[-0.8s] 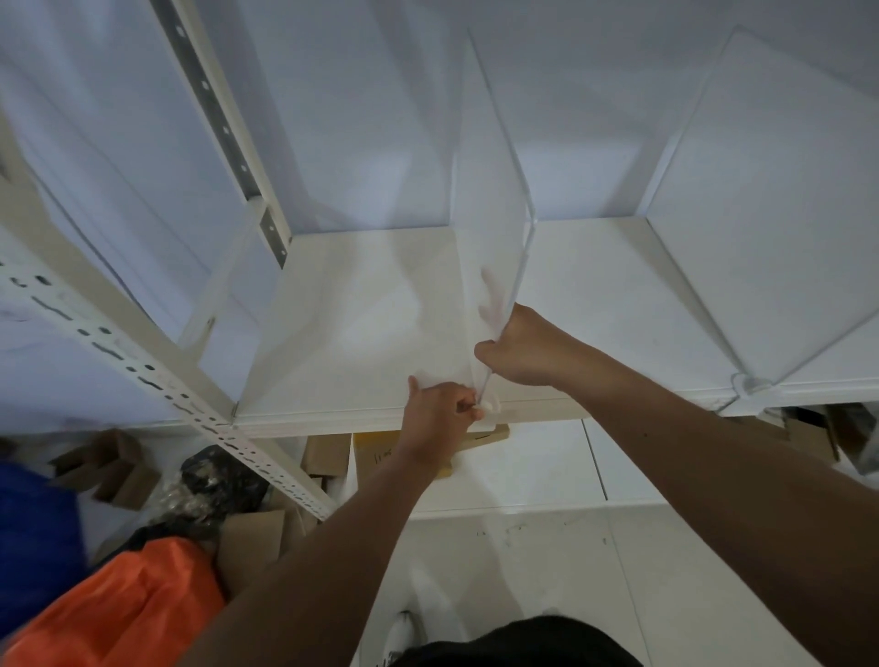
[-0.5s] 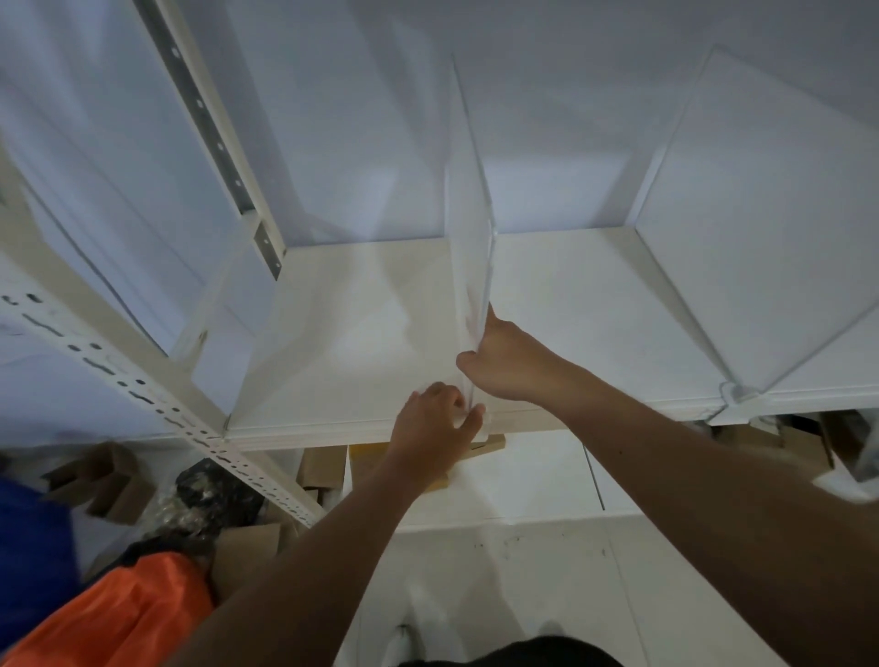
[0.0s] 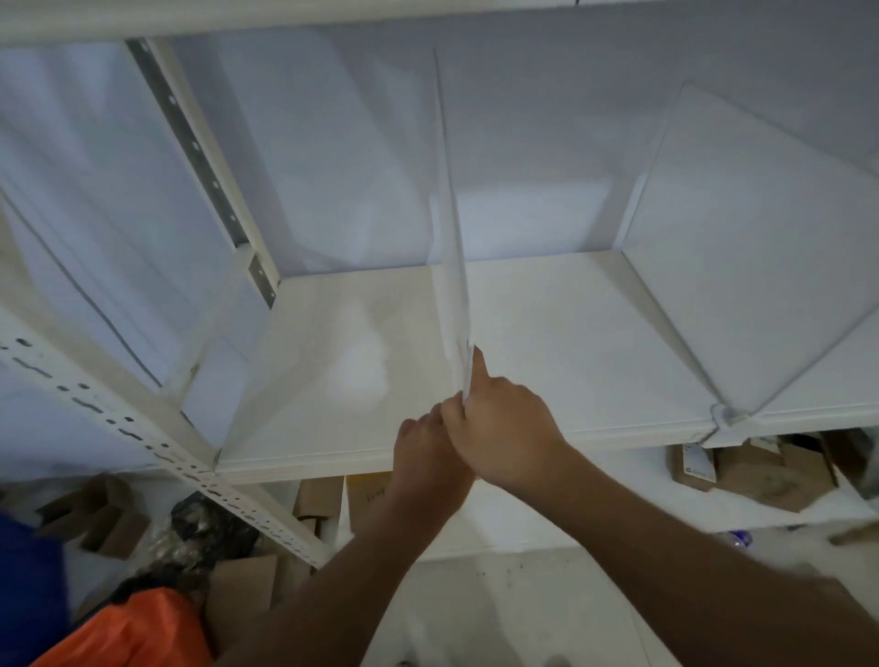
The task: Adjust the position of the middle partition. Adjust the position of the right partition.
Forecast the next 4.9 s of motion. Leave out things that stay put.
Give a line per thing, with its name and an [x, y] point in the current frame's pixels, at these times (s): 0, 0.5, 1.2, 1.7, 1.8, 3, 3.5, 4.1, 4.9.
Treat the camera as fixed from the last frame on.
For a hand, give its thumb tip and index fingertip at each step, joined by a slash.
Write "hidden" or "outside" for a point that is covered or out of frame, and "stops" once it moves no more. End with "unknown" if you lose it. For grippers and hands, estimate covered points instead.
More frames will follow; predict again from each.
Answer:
translucent plastic partition: [452, 254] [450, 260] [446, 266] [457, 278] stops
translucent plastic partition: [753, 248] [753, 248] [753, 248] [753, 248] [753, 248] [736, 230] [728, 231] [736, 238] [728, 253]
left hand: [458, 452]/[460, 449] [456, 417]/[464, 431] [457, 409]/[459, 419] [539, 437]/[551, 453] [596, 450]/[614, 432] [829, 366]/[803, 392] [811, 372]/[796, 382] [804, 377]/[797, 400] outside
right hand: [447, 390]/[456, 339] [447, 370]/[458, 337] [448, 355]/[455, 334] [532, 379]/[515, 358] [602, 386]/[580, 365] [827, 314]/[813, 322] [830, 318]/[807, 296] [820, 310]/[798, 298] outside

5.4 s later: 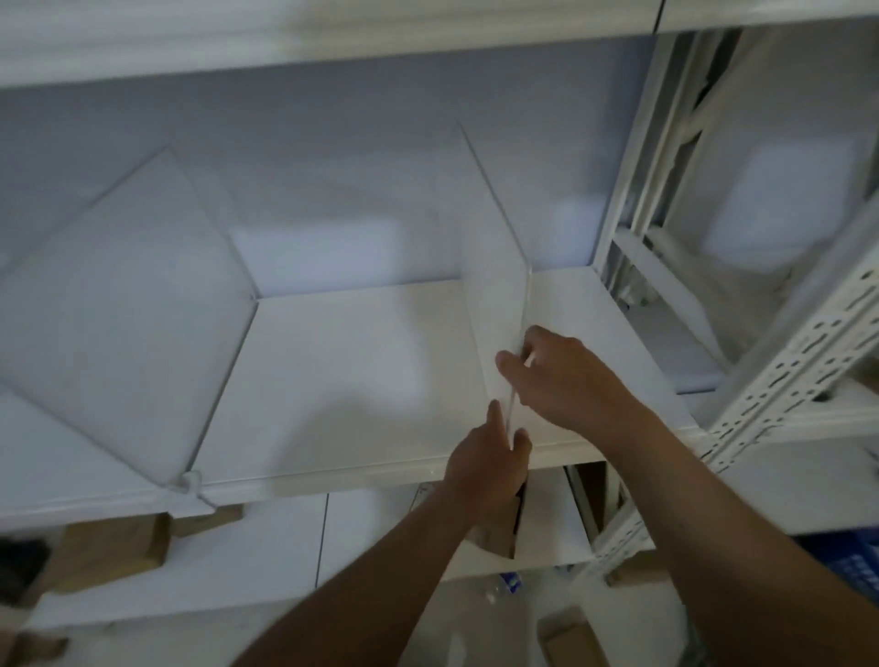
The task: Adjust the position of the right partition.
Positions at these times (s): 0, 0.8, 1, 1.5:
left hand: [525, 425]/[502, 399] [512, 447]/[508, 452] [505, 437]/[505, 445] [501, 440]/[503, 454]
right hand: [500, 350]/[516, 370] [499, 376]/[507, 351] [498, 355]/[504, 338] [499, 361]/[506, 346]

